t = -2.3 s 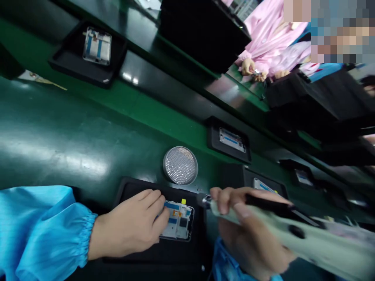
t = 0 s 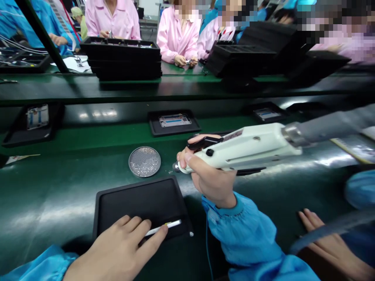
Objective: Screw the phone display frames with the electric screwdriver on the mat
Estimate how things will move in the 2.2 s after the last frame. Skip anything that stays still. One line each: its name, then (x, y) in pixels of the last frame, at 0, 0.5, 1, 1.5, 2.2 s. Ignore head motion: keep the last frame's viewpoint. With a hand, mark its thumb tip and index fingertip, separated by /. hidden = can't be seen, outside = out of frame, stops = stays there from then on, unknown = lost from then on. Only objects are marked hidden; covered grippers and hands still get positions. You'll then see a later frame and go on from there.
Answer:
white electric screwdriver: (240, 151) (196, 145) (225, 140) (232, 134) (226, 131)
phone display frame with blue strips and yellow tab: (152, 231) (149, 200) (149, 200) (139, 210) (98, 120)
black tray: (142, 212) (142, 212) (142, 212) (139, 207) (94, 121)
right hand: (185, 153)/(195, 143) (305, 189)/(285, 170) (187, 141)/(193, 132) (193, 135)/(203, 126) (197, 128)/(206, 122)

